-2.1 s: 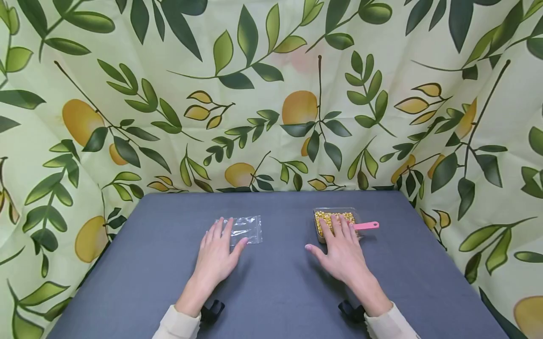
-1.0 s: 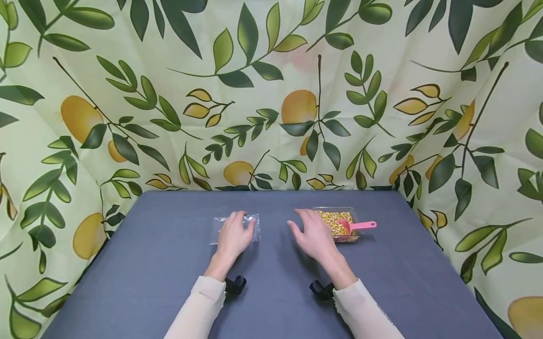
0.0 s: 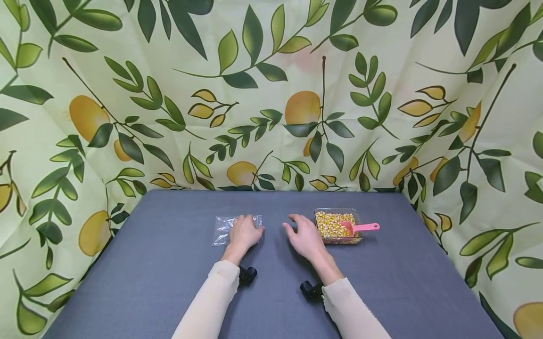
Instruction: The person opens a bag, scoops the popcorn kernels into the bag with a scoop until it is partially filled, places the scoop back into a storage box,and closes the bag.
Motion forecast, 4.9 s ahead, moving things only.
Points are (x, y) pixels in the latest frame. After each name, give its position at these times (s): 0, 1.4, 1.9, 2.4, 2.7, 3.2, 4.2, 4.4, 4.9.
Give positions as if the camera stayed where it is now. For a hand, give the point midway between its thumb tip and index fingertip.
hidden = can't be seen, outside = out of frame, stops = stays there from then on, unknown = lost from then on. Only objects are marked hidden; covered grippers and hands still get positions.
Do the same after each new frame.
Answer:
clear plastic zip bag: (235, 230) (245, 225) (256, 226) (264, 231) (266, 233) (265, 232) (270, 232) stops
left hand: (260, 228) (262, 233) (266, 234) (272, 234) (275, 238) (274, 236) (275, 232) stops
right hand: (289, 221) (279, 226) stops

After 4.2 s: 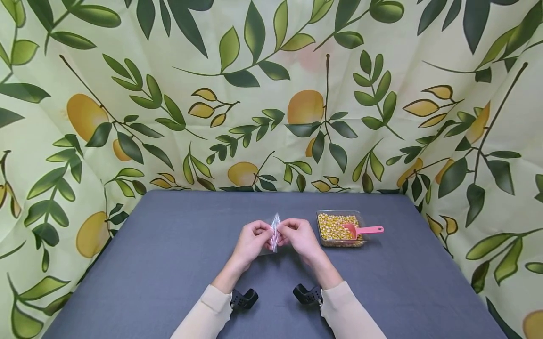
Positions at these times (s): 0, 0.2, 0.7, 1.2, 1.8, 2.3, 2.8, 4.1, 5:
left hand: (276, 235) (275, 235) (276, 234) (277, 232) (277, 232) (276, 233) (277, 234) (272, 237) (262, 240)
right hand: (279, 230) (279, 230) (279, 230) (281, 230) (281, 230) (281, 230) (279, 232) (279, 234) (289, 235)

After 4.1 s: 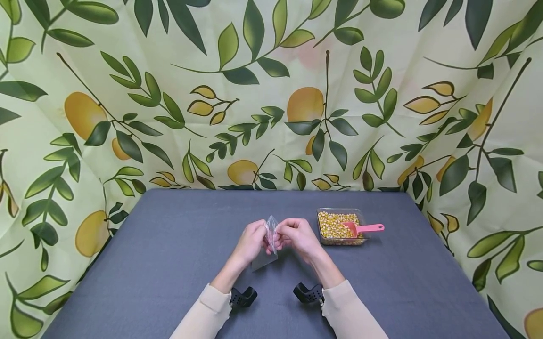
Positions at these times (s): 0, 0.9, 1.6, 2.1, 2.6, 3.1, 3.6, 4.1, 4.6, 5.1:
clear plastic zip bag: (268, 243) (271, 242) (272, 242) (275, 241) (278, 234) stops
left hand: (271, 235) (262, 239) (264, 239) (277, 232) (288, 234) (282, 235) (278, 238) (285, 238) stops
right hand: (278, 232) (289, 234) (292, 232) (292, 230) (289, 228) (292, 231) (292, 231) (291, 231) (291, 233) (300, 236)

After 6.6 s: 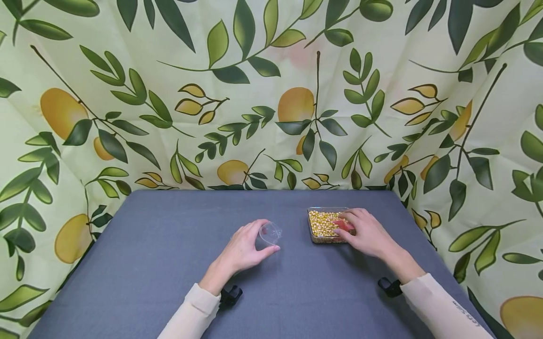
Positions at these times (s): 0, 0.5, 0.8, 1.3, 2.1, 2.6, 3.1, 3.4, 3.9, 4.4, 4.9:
right hand: (341, 225) (352, 223) (352, 226) (353, 230) (364, 226) (365, 223) (365, 221) (363, 224) (362, 224) (359, 222) (350, 221)

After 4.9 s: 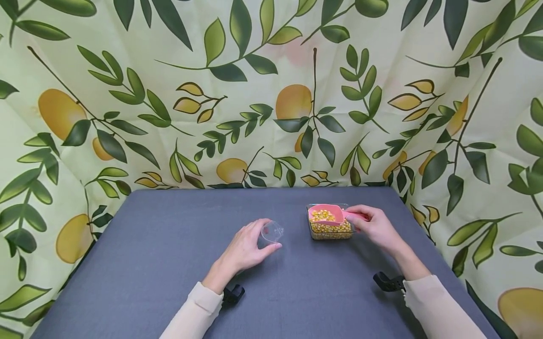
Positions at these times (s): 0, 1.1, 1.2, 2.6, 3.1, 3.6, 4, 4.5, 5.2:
pink plastic scoop: (334, 216) (312, 217) (310, 217) (292, 229) (292, 230) (291, 230) (291, 229) (292, 229) (305, 224)
right hand: (349, 217) (326, 218) (324, 219) (305, 230) (304, 230) (302, 231) (302, 230) (303, 230) (318, 224)

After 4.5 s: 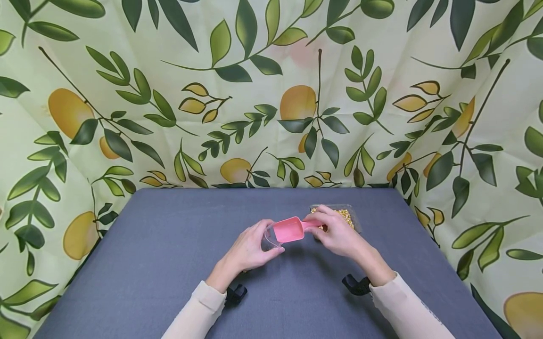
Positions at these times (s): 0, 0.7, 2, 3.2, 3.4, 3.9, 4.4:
pink plastic scoop: (295, 229) (308, 224) (348, 213) (354, 219) (352, 222) (349, 223) (346, 223)
right hand: (307, 230) (321, 225) (362, 214) (368, 219) (365, 220) (360, 223) (356, 223)

